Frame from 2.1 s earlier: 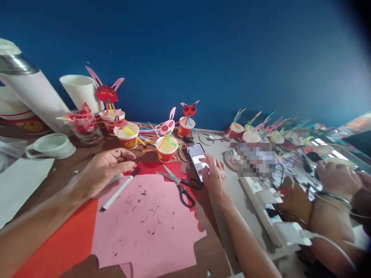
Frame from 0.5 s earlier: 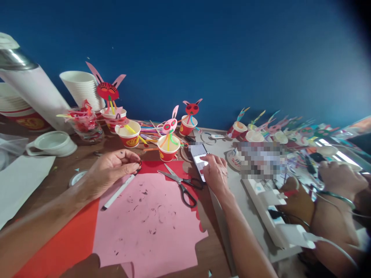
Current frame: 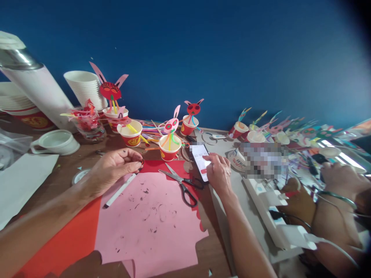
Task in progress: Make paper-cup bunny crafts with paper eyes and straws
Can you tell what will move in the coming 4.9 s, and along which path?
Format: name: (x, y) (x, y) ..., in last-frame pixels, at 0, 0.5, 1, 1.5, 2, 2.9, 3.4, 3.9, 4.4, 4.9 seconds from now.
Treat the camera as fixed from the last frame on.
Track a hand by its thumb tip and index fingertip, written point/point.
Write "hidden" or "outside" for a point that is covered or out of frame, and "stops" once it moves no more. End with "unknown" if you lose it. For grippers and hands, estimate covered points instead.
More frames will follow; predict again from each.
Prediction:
small dark paper eye cutout: (142, 161) (150, 167) (142, 161) (142, 160) (142, 164) (144, 163) (144, 163) (146, 155) (147, 147) (148, 148)
left hand: (142, 164)/(141, 159) (150, 169)/(147, 165) (143, 162)/(140, 158) (141, 159)/(141, 157) (142, 163)/(140, 163) (144, 163)/(142, 166) (142, 165)/(140, 169) unknown
right hand: (213, 165)/(205, 159) (167, 178)/(163, 177) (143, 163)/(144, 165) (146, 161)/(146, 165) (147, 165)/(148, 170) (148, 166)/(147, 167) (149, 165)/(147, 167) (145, 166)/(142, 167) (139, 171)/(140, 175) (151, 162)/(151, 158)

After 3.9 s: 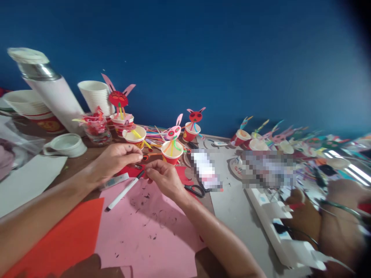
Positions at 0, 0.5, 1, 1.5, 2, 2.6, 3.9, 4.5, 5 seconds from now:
small dark paper eye cutout: (148, 160) (150, 152) (151, 153) (151, 152) (147, 149) (148, 150) (150, 155) stops
right hand: (147, 171)/(144, 172) (141, 175)/(142, 179) (153, 167)/(153, 163) (154, 165)/(154, 160) (150, 165)/(149, 159) (150, 165)/(149, 160) (152, 156)/(153, 157) (152, 156)/(153, 160) (152, 156)/(153, 160)

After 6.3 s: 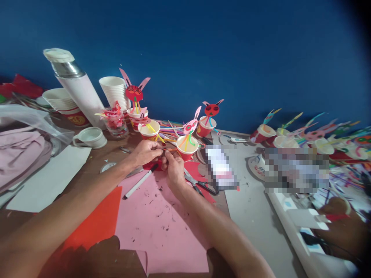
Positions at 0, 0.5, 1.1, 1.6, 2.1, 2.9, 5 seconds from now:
left hand: (164, 153)/(165, 156) (163, 152)/(164, 155) (164, 153)/(165, 155) (164, 152)/(165, 156) (165, 152)/(165, 156) (159, 145)/(160, 151) (87, 182)/(88, 191)
right hand: (166, 150)/(166, 153) (165, 152)/(165, 155) (165, 152)/(165, 155) (165, 152)/(165, 155) (165, 151)/(165, 155) (163, 154)/(163, 154) outside

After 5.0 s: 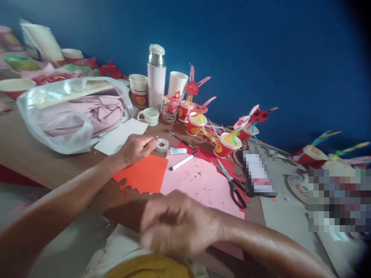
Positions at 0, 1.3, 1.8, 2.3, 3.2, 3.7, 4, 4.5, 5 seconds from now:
orange paper sheet: (144, 173) (144, 173) (135, 174) (171, 155) (159, 148) (159, 147) (155, 146) (156, 148) (159, 150)
black-handled scissors: (231, 181) (231, 181) (231, 181) (231, 181) (231, 181) (230, 182) (219, 182) (187, 184) (178, 181)
right hand: (151, 223)/(155, 227) (154, 184)/(158, 179) (144, 177)/(149, 155) (186, 145)/(182, 150) (245, 188)/(238, 183) (240, 189)/(234, 182) unknown

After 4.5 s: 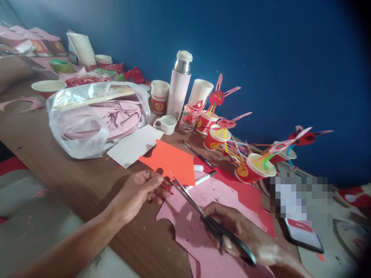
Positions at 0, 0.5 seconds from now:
black-handled scissors: (205, 217) (194, 208)
left hand: (165, 177)/(163, 181) (168, 178)/(168, 186)
right hand: (221, 247)/(206, 228) (198, 229)/(194, 219)

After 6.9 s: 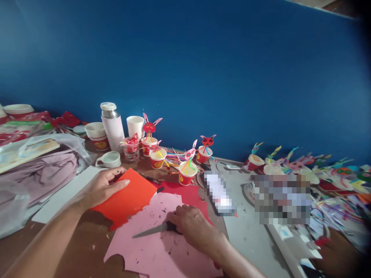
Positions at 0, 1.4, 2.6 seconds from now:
orange paper sheet: (126, 198) (144, 213) (140, 211)
black-handled scissors: (163, 227) (174, 222) hidden
left hand: (131, 181)/(133, 176) (135, 207)/(141, 205) (129, 196)/(128, 199)
right hand: (182, 223)/(174, 222) (168, 201)/(170, 210) (165, 212)/(166, 218)

